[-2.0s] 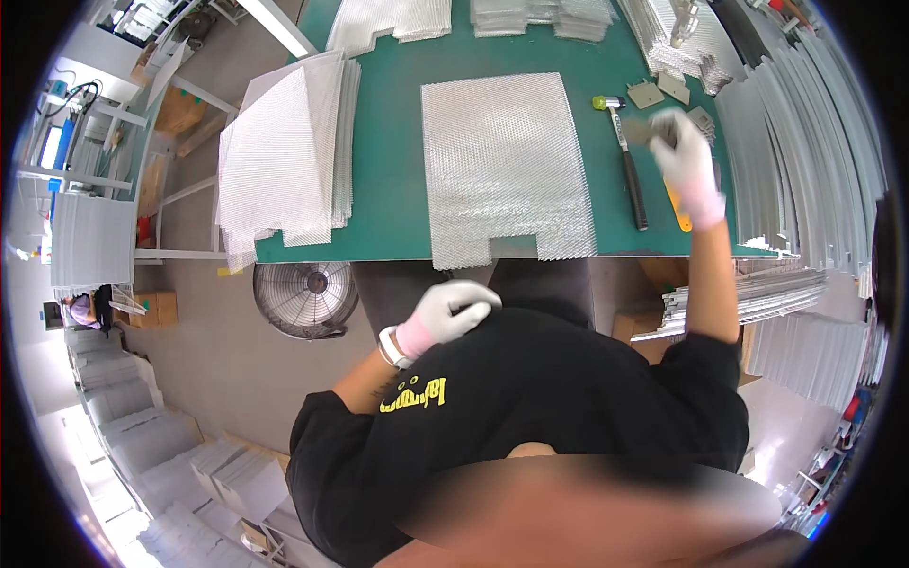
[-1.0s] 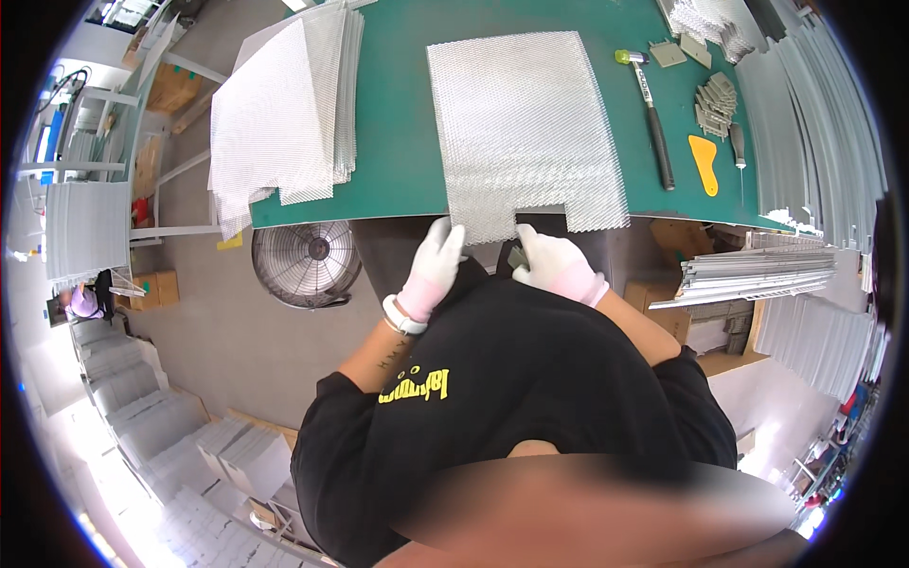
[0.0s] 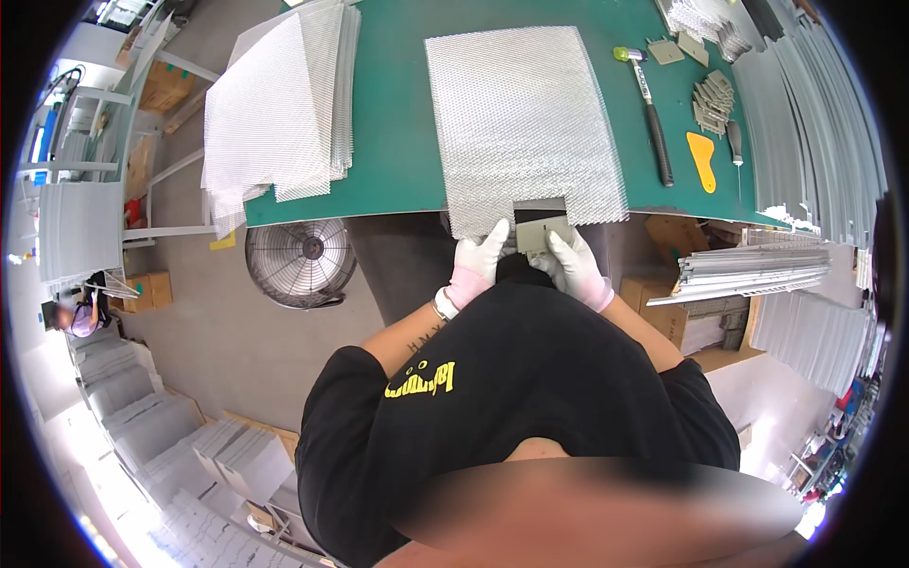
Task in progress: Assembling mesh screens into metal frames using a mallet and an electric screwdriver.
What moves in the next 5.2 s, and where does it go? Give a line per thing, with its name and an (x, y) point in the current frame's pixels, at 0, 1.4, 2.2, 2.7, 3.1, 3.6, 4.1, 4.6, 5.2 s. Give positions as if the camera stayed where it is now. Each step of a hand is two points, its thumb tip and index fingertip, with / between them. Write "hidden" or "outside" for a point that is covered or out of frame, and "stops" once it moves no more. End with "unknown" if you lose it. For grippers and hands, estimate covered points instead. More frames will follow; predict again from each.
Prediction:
notched silver mesh sheet: (523, 125) (516, 124) (513, 123) (511, 123) (516, 125) (535, 132) (528, 152) stops
olive plastic latch plate: (543, 234) (536, 229) (529, 234) (527, 230) (524, 226) (574, 236) (582, 237) (584, 243) (583, 249)
left hand: (502, 221)/(512, 225) (504, 223)/(516, 227) (516, 226)/(528, 237) (507, 227)/(522, 229) (520, 245)/(526, 233) (569, 204)/(587, 158) (578, 216)/(588, 172) unknown
right hand: (550, 234)/(537, 223) (541, 226)/(537, 221) (567, 215)/(557, 226) (565, 214)/(558, 221) (558, 224)/(544, 231) (587, 227)/(568, 223) (584, 227)/(570, 226) (585, 227)/(580, 226) (583, 230)/(578, 235)

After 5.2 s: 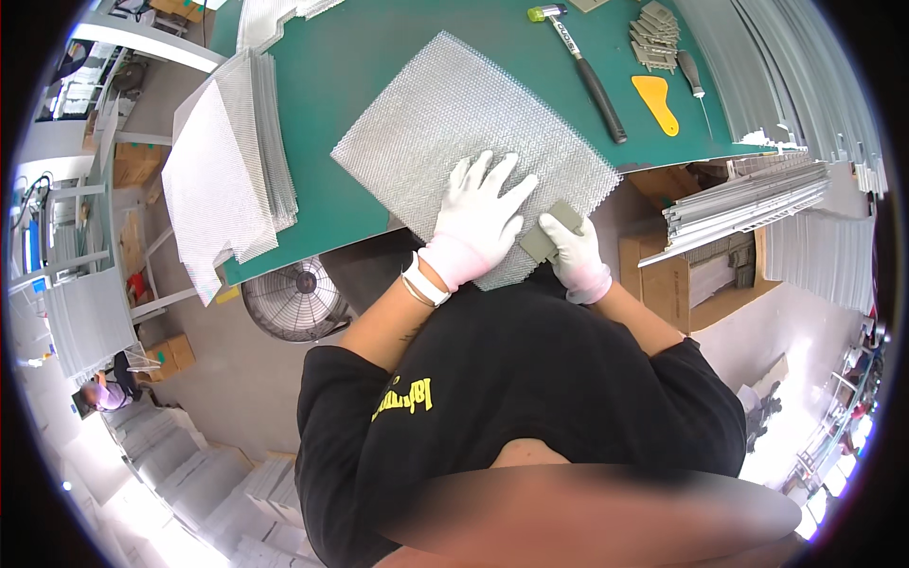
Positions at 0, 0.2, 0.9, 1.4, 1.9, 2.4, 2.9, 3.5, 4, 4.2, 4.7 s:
olive plastic latch plate: (550, 230) (550, 232) (523, 215) (529, 224) (532, 230) (532, 230) (539, 233) (530, 221) (534, 224) (544, 228) (508, 213)
left hand: (519, 219)/(533, 179) (520, 220)/(534, 180) (499, 199)/(510, 161) (503, 199)/(512, 162) (506, 199)/(514, 163) (504, 200)/(514, 163) (505, 198)/(512, 160) (503, 198)/(512, 159) (513, 213)/(516, 167) (523, 223)/(521, 175) (409, 137)/(403, 109)
right hand: (545, 211)/(541, 217) (551, 211)/(545, 213) (508, 214)/(497, 207) (519, 221)/(511, 218) (525, 226)/(513, 222) (518, 231)/(508, 228) (531, 226)/(522, 224) (529, 211)/(517, 208) (536, 206)/(527, 205) (552, 204)/(540, 209) (508, 283)/(498, 279)

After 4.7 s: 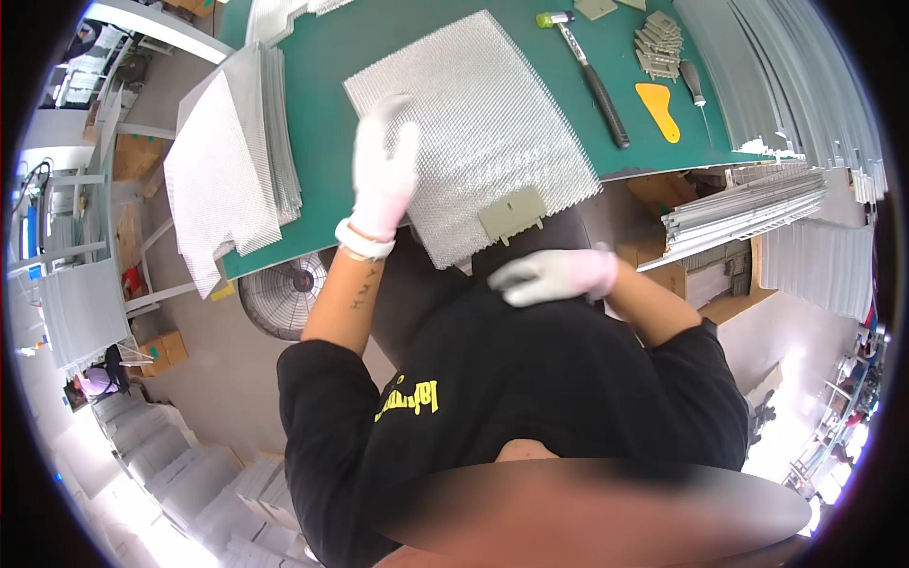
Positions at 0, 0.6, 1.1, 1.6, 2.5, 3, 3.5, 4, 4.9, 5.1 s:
notched silver mesh sheet: (469, 135) (463, 127) (474, 123) (450, 127) (464, 125) (451, 84) (439, 74) stops
olive plastic latch plate: (511, 214) (499, 213) (492, 210) (475, 212) (477, 209) (463, 183) (443, 148) stops
foldable metal frame strip: hidden hidden hidden hidden hidden hidden (724, 222) (679, 222) (604, 312) (573, 255)
left hand: (416, 135)/(411, 108) (378, 118)/(365, 100) (407, 124)/(376, 86) (399, 135)/(356, 101) (401, 128)/(363, 86) (471, 185)/(480, 147) (532, 266)/(540, 251) (533, 241)/(542, 223) (343, 279)/(392, 266) (370, 257)/(403, 253)
right hand: (511, 283)/(499, 280) (540, 136)/(563, 104) (547, 135)/(561, 93) (524, 139)/(542, 98) (602, 162)/(604, 137) (664, 245)/(659, 248) (662, 225)/(656, 235) (513, 247)/(520, 257) (824, 181)/(800, 176) (591, 23)/(571, 37)

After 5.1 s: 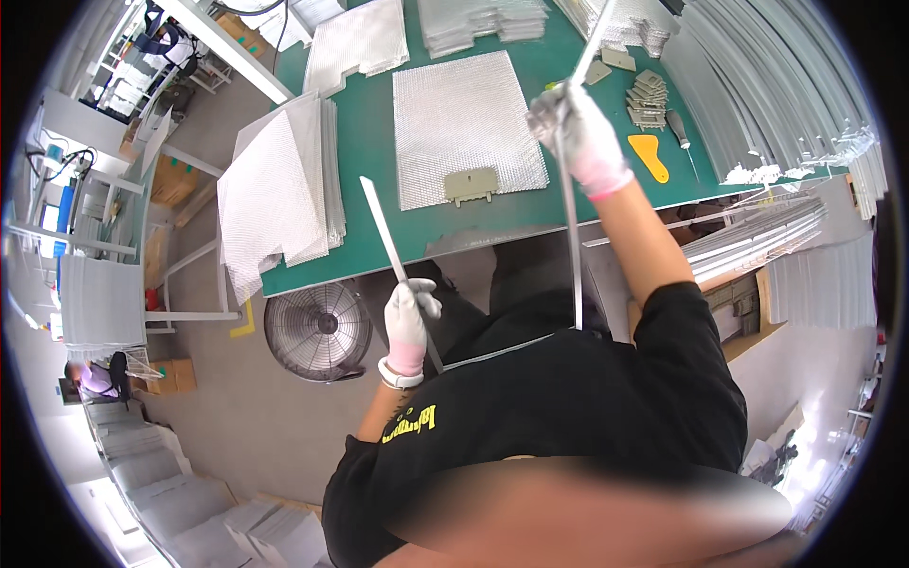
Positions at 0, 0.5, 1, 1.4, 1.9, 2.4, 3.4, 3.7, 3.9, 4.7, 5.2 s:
notched silver mesh sheet: (466, 128) (466, 128) (455, 124) (456, 117) (448, 129) (442, 125) (446, 79) (447, 80) (443, 80) outside outside
olive plastic latch plate: (470, 183) (470, 183) (450, 180) (459, 166) (463, 182) (463, 180) (499, 214) (504, 220) (497, 223) (394, 76) (399, 93)
foldable metal frame strip: (577, 277) (571, 287) (565, 294) (566, 288) (584, 263) (583, 270) (600, 284) (594, 277) (592, 271) (529, 157) (526, 161)
left hand: (401, 284)/(429, 286) (500, 263)/(512, 255) (499, 162)/(521, 169) (521, 148)/(526, 144) (517, 189)/(527, 173) (388, 195)/(394, 172) (395, 252)/(359, 208) (397, 264)/(376, 228) (400, 269)/(368, 229) (303, 114)/(295, 101) (333, 141)/(330, 124)
right hand: (579, 84)/(564, 97) (543, 164)/(529, 176) (552, 227)/(558, 190) (548, 217)/(548, 183) (525, 147)/(520, 134) (534, 160)/(531, 156) (601, 175)/(587, 147) (600, 177)/(588, 150) (594, 184)/(582, 151) (510, 47)/(536, 61) (521, 85)/(517, 59)

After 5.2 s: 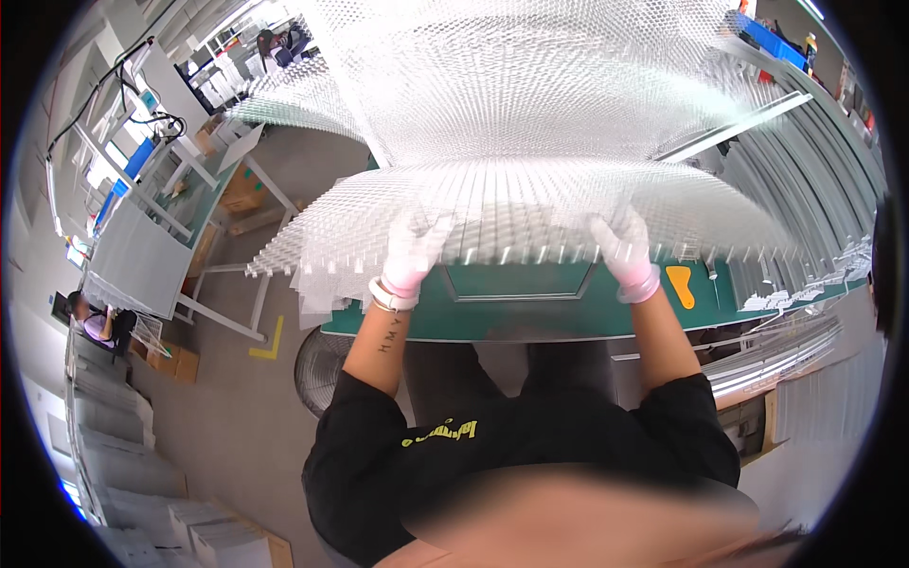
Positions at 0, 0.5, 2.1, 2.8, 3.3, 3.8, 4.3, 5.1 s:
notched silver mesh sheet: (518, 121) (516, 108) (516, 216) (519, 232) (525, 295) (525, 254) (546, 360) (531, 281)
olive plastic latch plate: (516, 206) (518, 221) (519, 292) (519, 298) (520, 297) (521, 296) (523, 294) (522, 263)
foldable metal frame strip: (588, 278) (591, 270) (604, 245) (610, 246) (665, 258) (670, 198) (605, 298) (585, 253)
left hand: (441, 222)/(442, 208) (413, 187)/(419, 194) (459, 278)/(457, 263) (460, 289)/(455, 266) (479, 317)/(480, 288) (425, 273)/(423, 243) (451, 382)/(500, 364) (403, 308)/(444, 292)
right hand: (597, 218)/(598, 195) (606, 182)/(612, 182) (579, 264)/(581, 248) (580, 273)/(583, 250) (565, 303)/(559, 280) (631, 221)/(620, 212) (654, 376)/(664, 360) (624, 265)/(632, 261)

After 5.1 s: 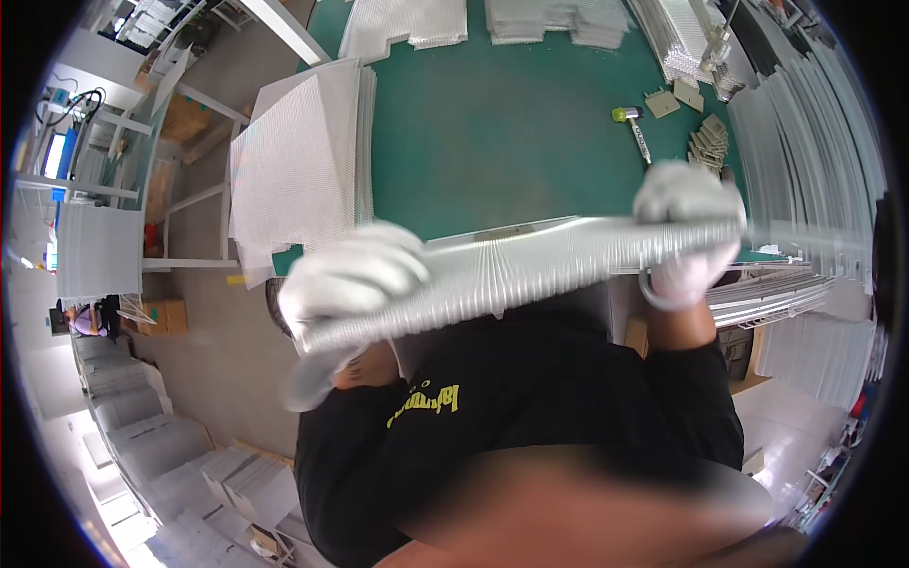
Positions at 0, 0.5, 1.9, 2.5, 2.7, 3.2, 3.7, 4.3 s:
notched silver mesh sheet: (518, 266) (481, 123) (505, 174) (507, 191) (498, 201) (474, 222) (469, 211) (459, 195)
olive plastic latch plate: (503, 233) (503, 219) (495, 230) (500, 247) (501, 257) (487, 280) (473, 281) (466, 273)
foldable metal frame strip: (611, 224) (607, 128) (620, 184) (625, 204) (632, 213) (614, 247) (599, 244) (591, 235)
left hand: (324, 329)/(380, 288) (345, 94)/(330, 133) (352, 194)/(352, 179) (365, 203)/(359, 189) (370, 211)/(361, 183) (394, 197)/(348, 174) (376, 160)/(282, 153) (339, 157)/(296, 126)
right hand: (663, 240)/(667, 217) (535, 214)/(615, 155) (663, 118)/(650, 98) (656, 148)/(689, 62) (680, 148)/(647, 99) (598, 167)/(509, 131) (535, 137)/(448, 124) (547, 121)/(433, 108)

